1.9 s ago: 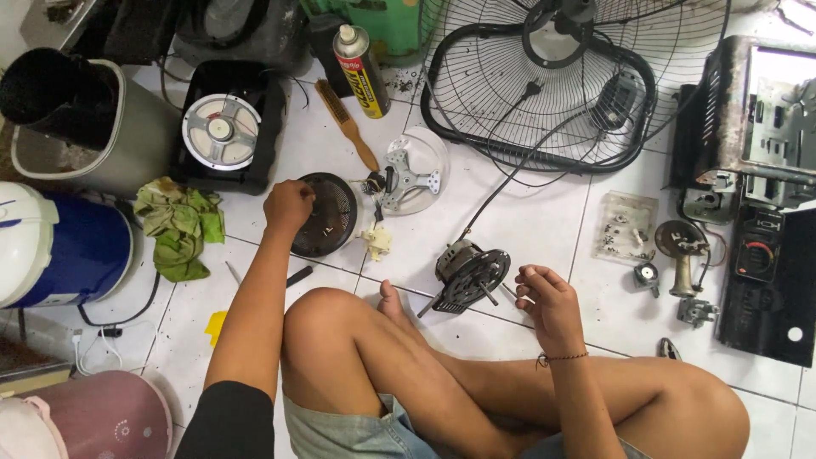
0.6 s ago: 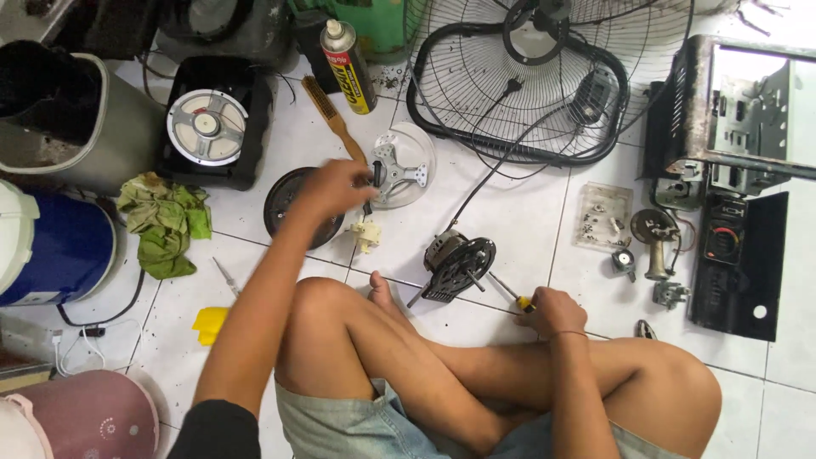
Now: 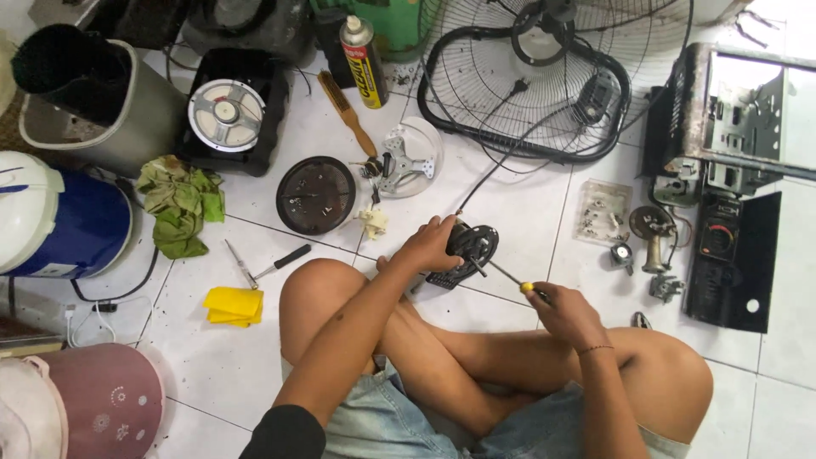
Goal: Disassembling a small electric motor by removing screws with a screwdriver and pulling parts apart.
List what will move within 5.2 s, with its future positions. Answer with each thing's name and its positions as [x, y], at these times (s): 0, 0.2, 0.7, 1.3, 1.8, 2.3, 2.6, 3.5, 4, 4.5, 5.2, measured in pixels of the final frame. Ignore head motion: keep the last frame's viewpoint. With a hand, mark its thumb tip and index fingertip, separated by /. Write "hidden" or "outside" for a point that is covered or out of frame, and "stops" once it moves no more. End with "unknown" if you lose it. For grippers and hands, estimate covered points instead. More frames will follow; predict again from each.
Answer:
yellow and black screwdriver: [524, 287] [513, 289] [512, 287] [511, 287] [508, 286] [509, 284] [510, 283] [512, 277] stops
right hand: [527, 294]/[532, 291] [518, 296]/[521, 294] [519, 293]/[520, 292] [519, 291]/[519, 294] [518, 287]/[515, 307] [510, 289]/[522, 296] [523, 283]/[516, 300] [519, 286]/[524, 292] [522, 276]/[523, 296] [519, 285]/[527, 290] [516, 286]/[525, 288]

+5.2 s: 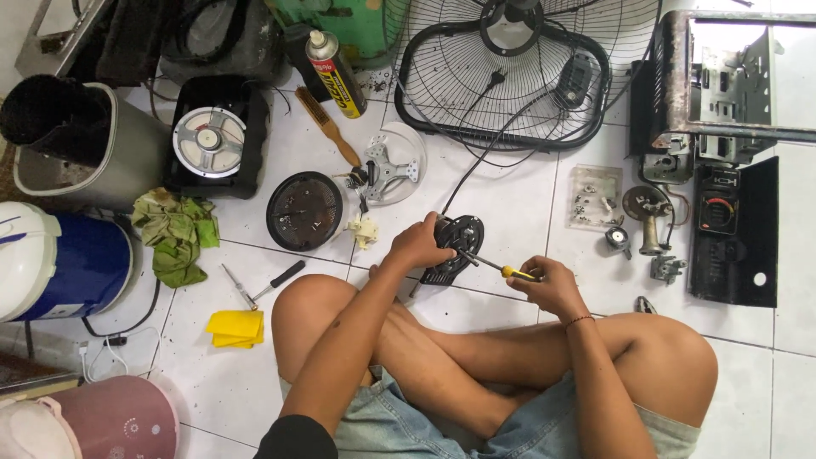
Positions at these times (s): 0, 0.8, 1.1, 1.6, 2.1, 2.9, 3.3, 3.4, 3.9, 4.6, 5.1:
right hand: [511, 280]/[521, 280] [515, 281]/[520, 288] [511, 282]/[518, 290] [511, 275]/[514, 289] [507, 285]/[515, 280] [509, 282]/[514, 292] [508, 281]/[512, 285] [508, 288]/[515, 280] [501, 274]/[509, 266] [484, 271]/[481, 255] [484, 274]/[476, 270]

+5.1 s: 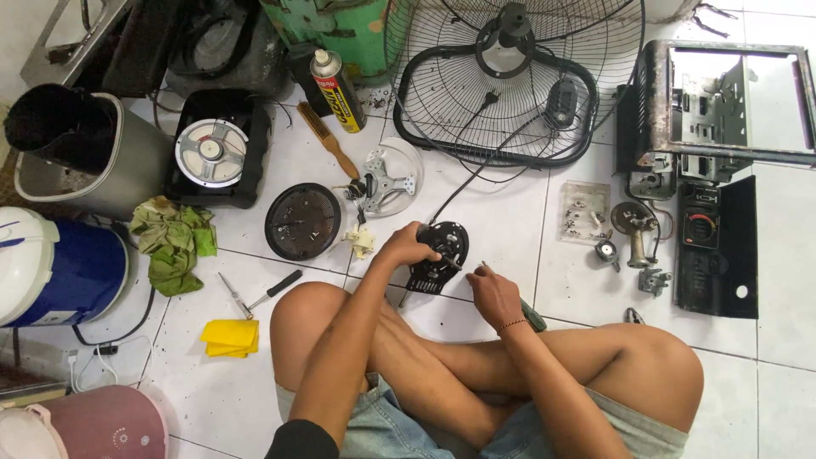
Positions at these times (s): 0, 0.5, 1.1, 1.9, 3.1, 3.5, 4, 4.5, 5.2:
yellow and black screwdriver: [529, 312] [529, 312] [529, 312] [529, 312] [505, 302] [487, 291] [487, 292] [487, 292] [490, 281]
left hand: [440, 256]/[423, 229] [463, 248]/[446, 223] [460, 262]/[461, 255] [302, 206]/[303, 203] [443, 275]/[427, 235] [446, 273]/[425, 238] [448, 273]/[425, 242] stops
right hand: [477, 283]/[469, 279] [493, 265]/[494, 251] [476, 266]/[486, 249] [497, 258]/[500, 247] [513, 306]/[520, 312] [490, 293]/[498, 306] [491, 292]/[497, 306] [495, 287]/[495, 310] [491, 291]/[501, 291]

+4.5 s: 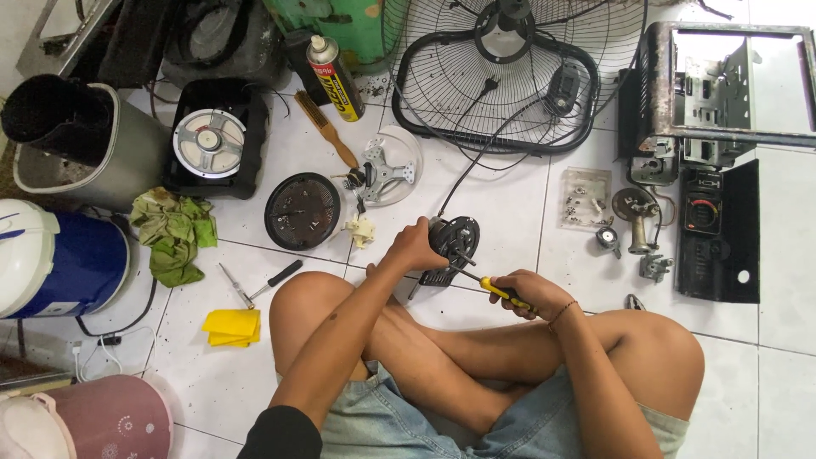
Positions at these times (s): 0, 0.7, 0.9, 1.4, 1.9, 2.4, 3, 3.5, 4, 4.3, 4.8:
right hand: [496, 279]/[496, 302] [492, 284]/[502, 283] [497, 281]/[505, 294] [500, 279]/[507, 284] [506, 274]/[510, 278] [502, 276]/[511, 286] [501, 274]/[509, 286] [502, 286]/[509, 282] [499, 281]/[509, 290] [493, 285]/[508, 279] [503, 278]/[514, 292]

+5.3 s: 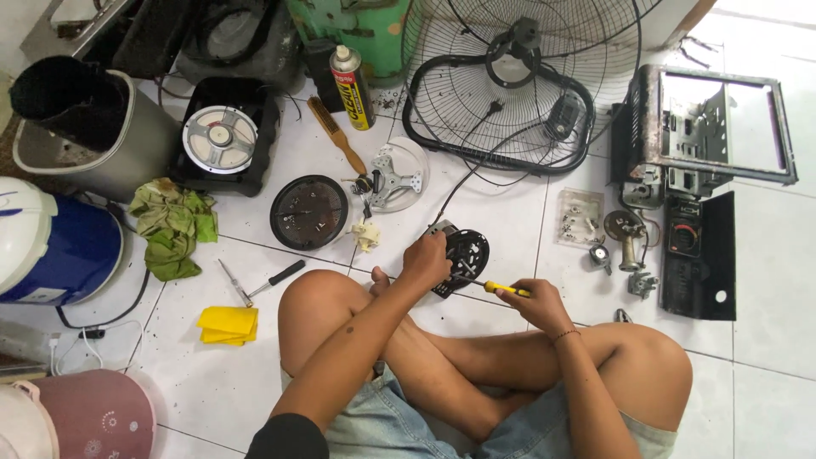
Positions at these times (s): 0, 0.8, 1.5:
left hand: [446, 262]/[436, 246] [446, 268]/[443, 256] [455, 268]/[450, 268]

